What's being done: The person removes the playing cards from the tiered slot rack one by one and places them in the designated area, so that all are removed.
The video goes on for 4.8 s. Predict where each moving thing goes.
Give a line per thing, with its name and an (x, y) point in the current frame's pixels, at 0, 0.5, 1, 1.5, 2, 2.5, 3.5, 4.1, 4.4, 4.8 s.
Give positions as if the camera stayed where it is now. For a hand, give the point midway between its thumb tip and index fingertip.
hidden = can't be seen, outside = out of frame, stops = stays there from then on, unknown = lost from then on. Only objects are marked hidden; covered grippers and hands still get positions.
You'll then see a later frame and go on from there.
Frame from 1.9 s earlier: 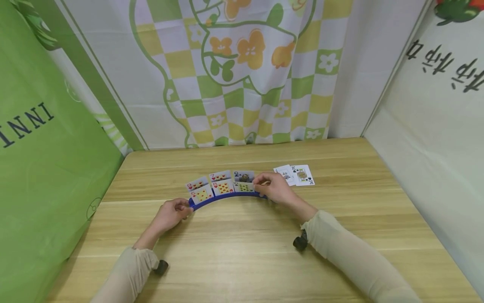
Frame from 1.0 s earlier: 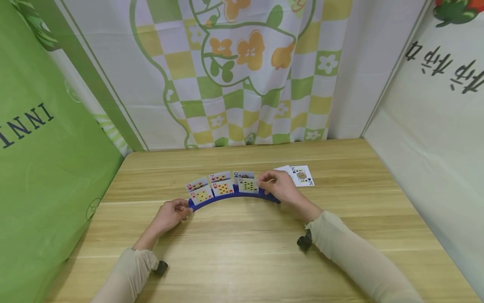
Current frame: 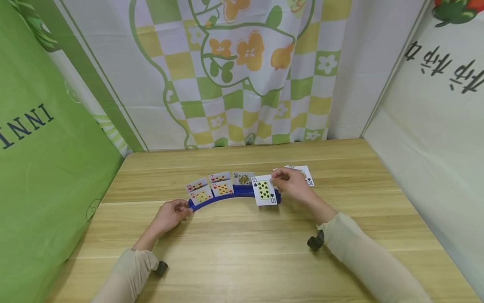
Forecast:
ten of spades playing card: (264, 190) (272, 187) (280, 180) (286, 174) (291, 172) (295, 170) (302, 169) (307, 171) stops
right hand: (274, 179) (282, 174) (290, 168) (297, 163) (301, 161) (305, 159) (312, 158) (317, 159) stops

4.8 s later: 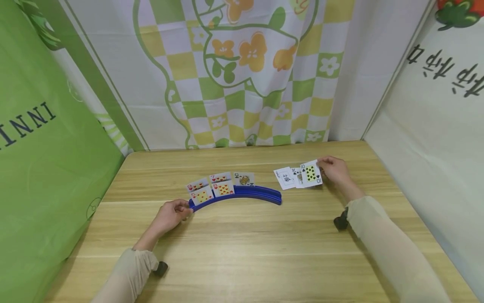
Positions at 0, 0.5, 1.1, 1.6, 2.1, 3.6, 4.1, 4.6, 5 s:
right hand: (320, 162) (321, 165) (322, 168) (317, 168) (314, 167) (300, 168) (296, 168) (292, 169) (289, 171)

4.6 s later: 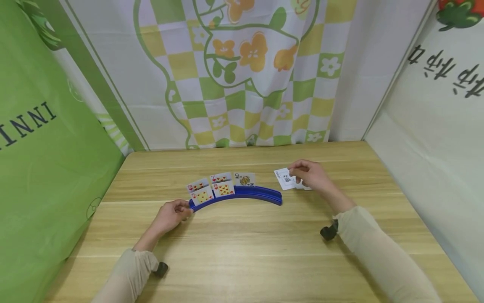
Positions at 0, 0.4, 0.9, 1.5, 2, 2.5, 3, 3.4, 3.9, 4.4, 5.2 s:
queen of clubs playing card: (245, 179) (245, 179) (245, 179) (245, 179) (245, 179) (245, 179) (245, 179) (245, 179) (245, 179) (248, 176) (256, 176)
right hand: (292, 170) (289, 171) (283, 172) (275, 173) (270, 174) (264, 176) (259, 176) (257, 177) (257, 177) (260, 172) (266, 167)

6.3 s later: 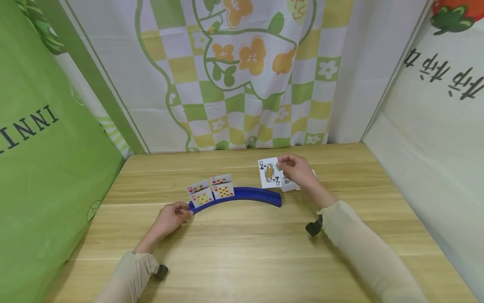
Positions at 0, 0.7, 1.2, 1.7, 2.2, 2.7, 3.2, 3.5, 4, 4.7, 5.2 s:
queen of clubs playing card: (270, 173) (281, 170) (288, 170) (292, 169) (297, 169) (303, 168) (308, 170) (312, 171) (315, 174) (315, 177) (314, 181)
right hand: (280, 163) (291, 161) (300, 160) (303, 160) (307, 159) (313, 159) (317, 160) (320, 161) (323, 164) (327, 168) (326, 168)

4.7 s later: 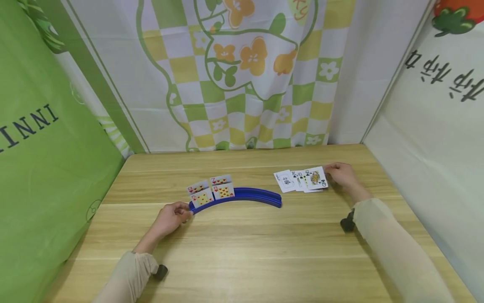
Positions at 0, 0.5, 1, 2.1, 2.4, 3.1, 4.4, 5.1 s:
right hand: (327, 168) (326, 168) (320, 168) (305, 168) (302, 170) (293, 174) (277, 178) (268, 182)

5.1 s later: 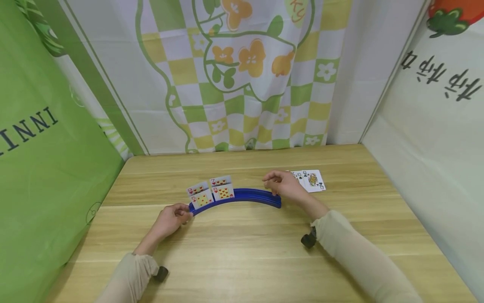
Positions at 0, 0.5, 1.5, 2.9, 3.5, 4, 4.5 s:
right hand: (267, 182) (260, 185) (248, 188) (236, 189) (234, 190) (237, 187) (241, 187)

